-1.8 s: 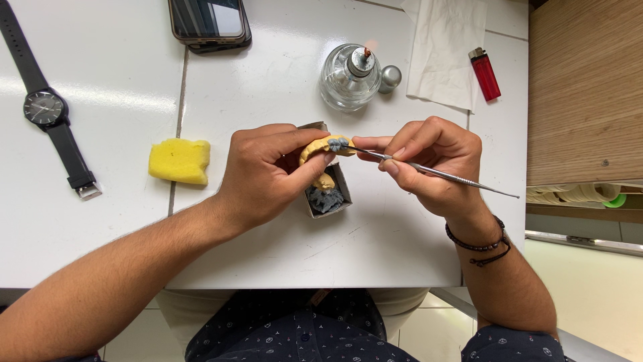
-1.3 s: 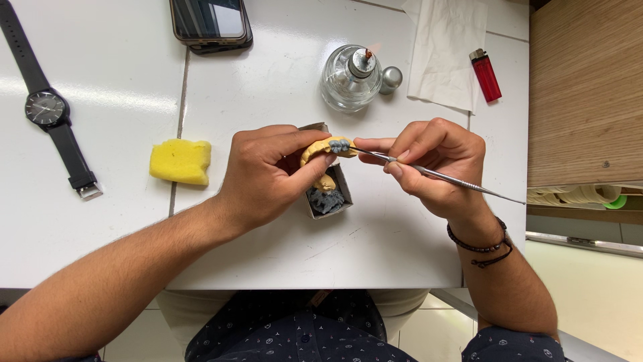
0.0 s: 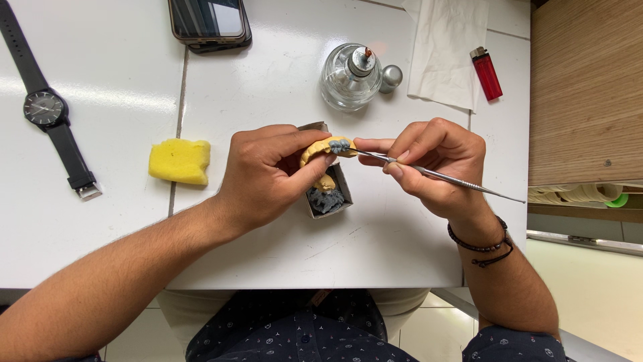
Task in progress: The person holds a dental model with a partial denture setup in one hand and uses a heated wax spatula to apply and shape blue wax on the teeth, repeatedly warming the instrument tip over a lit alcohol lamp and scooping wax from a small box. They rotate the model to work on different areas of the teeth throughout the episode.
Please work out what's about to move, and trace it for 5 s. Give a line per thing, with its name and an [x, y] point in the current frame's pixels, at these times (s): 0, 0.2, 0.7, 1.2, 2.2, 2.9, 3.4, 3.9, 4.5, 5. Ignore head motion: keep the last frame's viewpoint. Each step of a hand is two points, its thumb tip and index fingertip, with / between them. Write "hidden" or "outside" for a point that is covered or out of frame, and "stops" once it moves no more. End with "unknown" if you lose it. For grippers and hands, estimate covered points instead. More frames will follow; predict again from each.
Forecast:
yellow dental model with blue wax teeth: [323, 153] [324, 153] [324, 153] [325, 154] [330, 151] [329, 147] [328, 145] [324, 141] [326, 139] [329, 147]
metal wax spatula: [433, 174] [432, 174] [438, 174] [438, 175] [433, 106] [419, 109] stops
right hand: [393, 162]/[405, 163] [390, 165]/[401, 164] [397, 160]/[408, 162] [398, 160]/[409, 163] [435, 103]/[429, 91] [414, 110]/[413, 93] stops

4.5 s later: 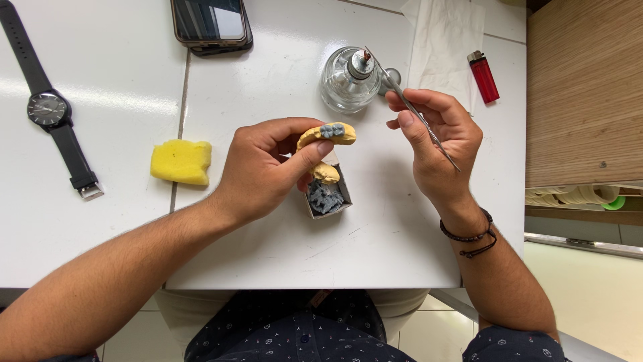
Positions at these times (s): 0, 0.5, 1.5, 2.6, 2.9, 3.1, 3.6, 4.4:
yellow dental model with blue wax teeth: [323, 141] [326, 148] [324, 146] [329, 167] stops
metal wax spatula: [412, 109] [413, 110] [503, 106] [397, 169] [395, 167] stops
left hand: [325, 150]/[331, 134] [330, 156]/[336, 134] [327, 153]/[332, 134] [320, 165]/[344, 151] [304, 160]/[339, 151] stops
right hand: [405, 114]/[406, 94] [405, 114]/[405, 94] [509, 93]/[513, 98] [354, 181]/[381, 161] [351, 179]/[379, 161] [352, 179]/[378, 161] stops

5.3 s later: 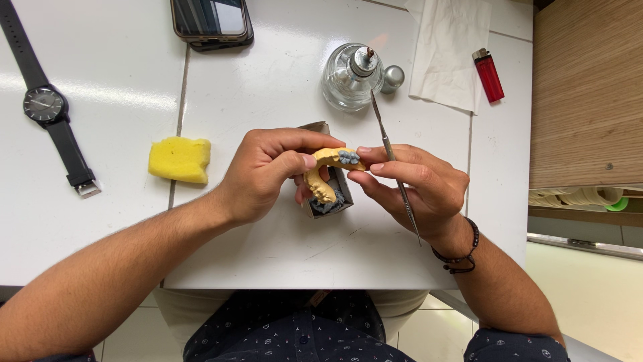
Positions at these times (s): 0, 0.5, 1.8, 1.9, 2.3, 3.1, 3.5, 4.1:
yellow dental model with blue wax teeth: [327, 166] [326, 161] [318, 149] [318, 149] [319, 141] [331, 152] [332, 161] [323, 158]
metal wax spatula: [395, 168] [408, 163] [401, 114] [401, 114] [403, 116] [403, 117] [402, 117] [443, 127]
left hand: [306, 160]/[339, 150] [307, 157]/[337, 143] [294, 141]/[329, 132] [293, 139]/[328, 132] [293, 131]/[325, 123] [312, 161]/[338, 132] [311, 165]/[340, 143] [301, 148]/[330, 137]
right hand: [352, 178]/[376, 161] [376, 182]/[387, 149] [391, 123]/[392, 105] [391, 123]/[392, 105] [393, 124]/[394, 106] [394, 123]/[395, 107] [394, 123]/[394, 108] [444, 163]/[414, 121]

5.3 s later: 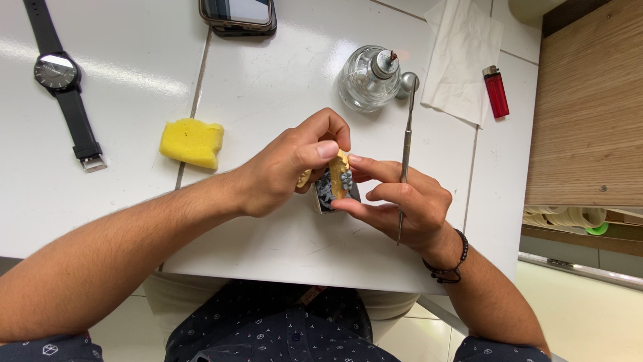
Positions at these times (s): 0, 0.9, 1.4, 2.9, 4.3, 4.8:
metal wax spatula: [406, 160] [406, 159] [414, 155] [423, 161] [401, 164] [408, 167]
left hand: [328, 147]/[340, 152] [324, 150]/[339, 153] [327, 144]/[343, 149] [324, 141]/[366, 136] [321, 173]/[359, 154] [340, 185]/[352, 144]
right hand: [335, 206]/[373, 191] [336, 201]/[375, 189] [342, 198]/[379, 183] [349, 196]/[384, 190] [338, 203]/[373, 198] [344, 203]/[376, 196]

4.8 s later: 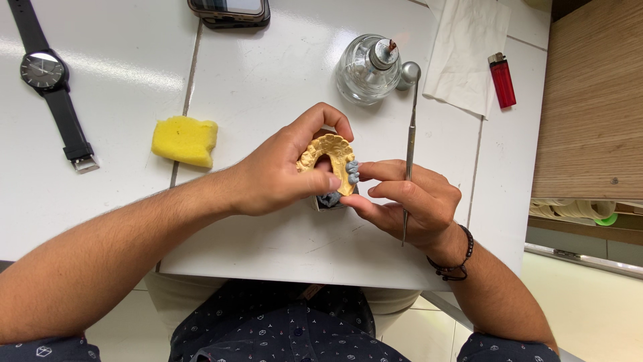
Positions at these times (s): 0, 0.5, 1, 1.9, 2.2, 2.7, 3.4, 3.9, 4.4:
yellow dental model with blue wax teeth: [329, 158] [329, 150] [324, 135] [322, 118] [319, 116] [322, 119] [324, 121] [326, 115] [313, 136]
metal wax spatula: [410, 160] [411, 148] [453, 127] [462, 117] [437, 114] [431, 114] stops
left hand: [339, 181]/[351, 138] [345, 200]/[347, 132] [344, 169]/[341, 116] [332, 159]/[347, 77] [330, 155]/[324, 87] [333, 162]/[330, 94] [341, 162]/[330, 94] [335, 158]/[344, 95] [346, 154]/[319, 95]
right hand: [343, 199]/[377, 191] [347, 187]/[373, 175] [488, 169]/[430, 119] [461, 110]/[449, 90] [432, 110]/[434, 93] [421, 113]/[422, 92] stops

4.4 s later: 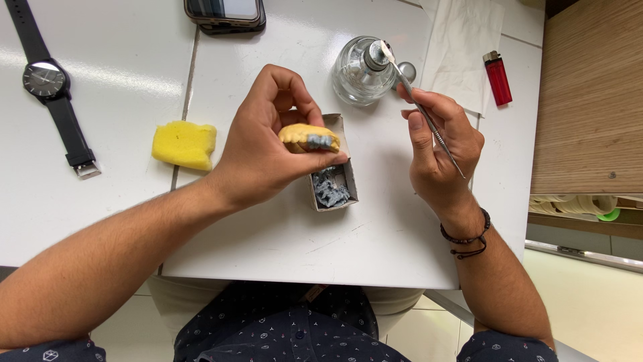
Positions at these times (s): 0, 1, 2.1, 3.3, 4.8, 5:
yellow dental model with blue wax teeth: [309, 138] [314, 121] [325, 137] [318, 123] [342, 170] [342, 170]
metal wax spatula: [423, 111] [584, 82] [490, 146] [408, 191] [444, 206] [448, 208]
left hand: [343, 154]/[314, 97] [331, 153]/[335, 79] [340, 165]/[354, 101] [337, 153]/[338, 84] [348, 193]/[367, 129] [349, 193]/[369, 127]
right hand: [413, 112]/[415, 91] [585, 66]/[587, 70] [469, 150]/[471, 150] [364, 197]/[384, 196] [395, 177]/[411, 183] [400, 177]/[416, 186]

